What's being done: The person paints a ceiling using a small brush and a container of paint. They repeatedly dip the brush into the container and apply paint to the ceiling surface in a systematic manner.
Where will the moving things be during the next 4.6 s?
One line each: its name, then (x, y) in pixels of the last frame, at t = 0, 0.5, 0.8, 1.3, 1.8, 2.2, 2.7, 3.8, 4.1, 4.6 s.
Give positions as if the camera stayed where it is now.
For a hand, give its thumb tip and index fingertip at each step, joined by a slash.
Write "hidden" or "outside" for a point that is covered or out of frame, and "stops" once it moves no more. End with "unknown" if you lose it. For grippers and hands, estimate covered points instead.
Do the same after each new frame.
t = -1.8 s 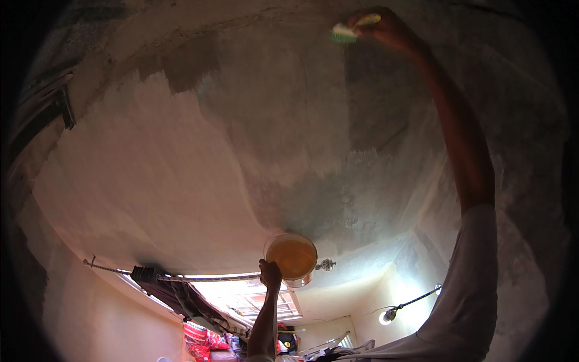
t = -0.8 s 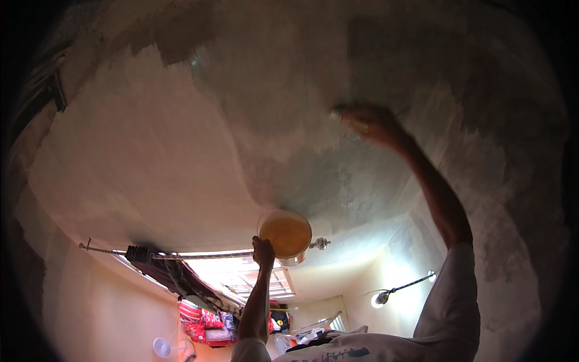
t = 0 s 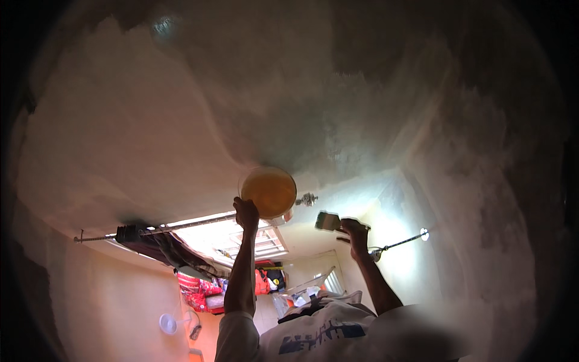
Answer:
paint brush with yellow-green handle: (338, 224) (325, 272) (324, 271) (318, 270) hidden hidden hidden (321, 265) (322, 264) (339, 213)
right hand: (345, 223)/(343, 220) (333, 267)/(331, 267) (329, 266)/(328, 265) (322, 266)/(321, 265) unknown

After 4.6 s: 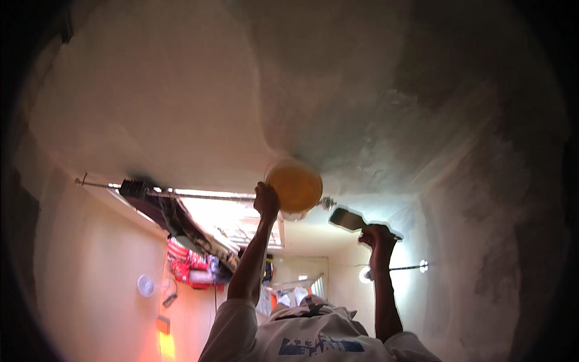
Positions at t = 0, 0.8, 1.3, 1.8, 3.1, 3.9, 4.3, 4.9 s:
paint brush with yellow-green handle: (359, 225) (292, 180) (291, 183) (295, 179) outside outside outside outside
right hand: (373, 228)/(369, 227) (285, 184)/(291, 186) (290, 183)/(293, 176) (288, 181)/(296, 173) outside outside outside outside

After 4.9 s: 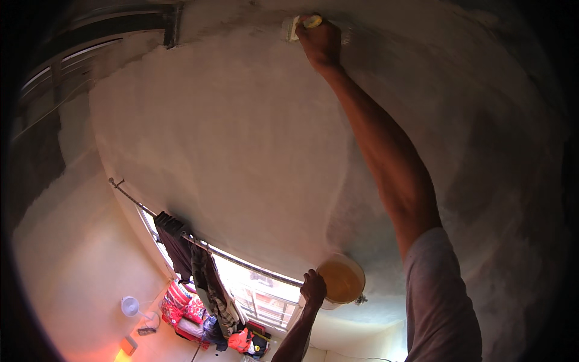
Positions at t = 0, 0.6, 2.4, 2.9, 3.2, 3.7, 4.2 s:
paint brush with yellow-green handle: (300, 26) (361, 35) (351, 94) (348, 33) (335, 85) (322, 34) (309, 87)
right hand: (297, 25)/(303, 21) (361, 34)/(364, 28) (364, 92)/(350, 84) (346, 25)/(352, 21) (342, 92)/(330, 86) (316, 27)/(327, 24) (315, 94)/(310, 90)

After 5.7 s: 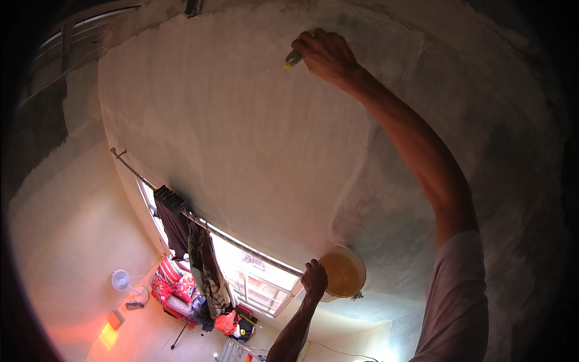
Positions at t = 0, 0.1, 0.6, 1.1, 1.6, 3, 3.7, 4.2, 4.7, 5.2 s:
paint brush with yellow-green handle: (299, 52) (305, 31) (305, 28) (264, 31) outside (277, 33) (321, 21) (350, 17) (363, 28) (377, 31)
right hand: (309, 47)/(301, 43) (314, 30)/(304, 23) (313, 27)/(300, 17) (271, 31)/(269, 29) (277, 4)/outside (290, 30)/(277, 24) (329, 22)/(317, 14) (359, 20)/(350, 9) (375, 37)/(361, 21) (385, 42)/(372, 25)

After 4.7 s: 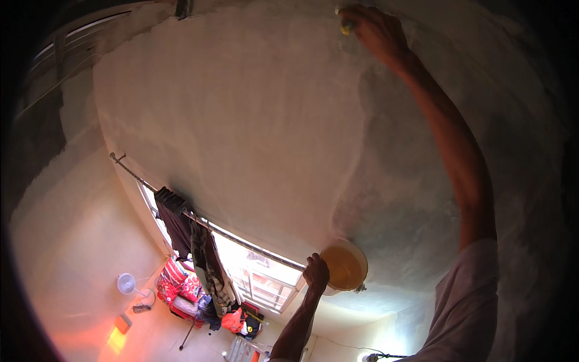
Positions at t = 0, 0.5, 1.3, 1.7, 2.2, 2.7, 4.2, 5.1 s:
paint brush with yellow-green handle: (346, 20) (360, 22) (390, 14) (390, 91) (409, 70) (393, 84) (353, 136) (345, 152)
right hand: (358, 28)/(343, 13) (369, 33)/(354, 16) (397, 20)/(392, 9) (394, 99)/(390, 88) (416, 79)/(407, 63) (392, 84)/(403, 84) (360, 144)/(348, 135) (348, 161)/(342, 153)

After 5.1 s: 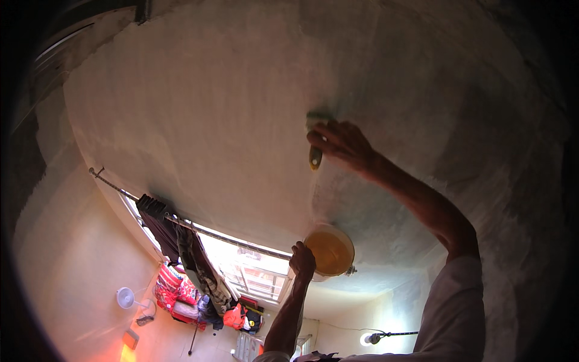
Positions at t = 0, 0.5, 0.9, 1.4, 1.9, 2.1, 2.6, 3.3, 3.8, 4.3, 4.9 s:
paint brush with yellow-green handle: (318, 138) (357, 70) (328, 171) (335, 137) (319, 196) (326, 163) (340, 85) (357, 276) (353, 305) (367, 272) (320, 246)
right hand: (322, 147)/(315, 139) (362, 79)/(353, 66) (332, 180)/(328, 177) (340, 144)/(332, 132) (322, 207)/(314, 198) (327, 169)/(323, 160) (344, 102)/(332, 90) (367, 279)/(363, 274) (362, 308)/(358, 306) (372, 270)/(369, 268) (319, 250)/(318, 248)

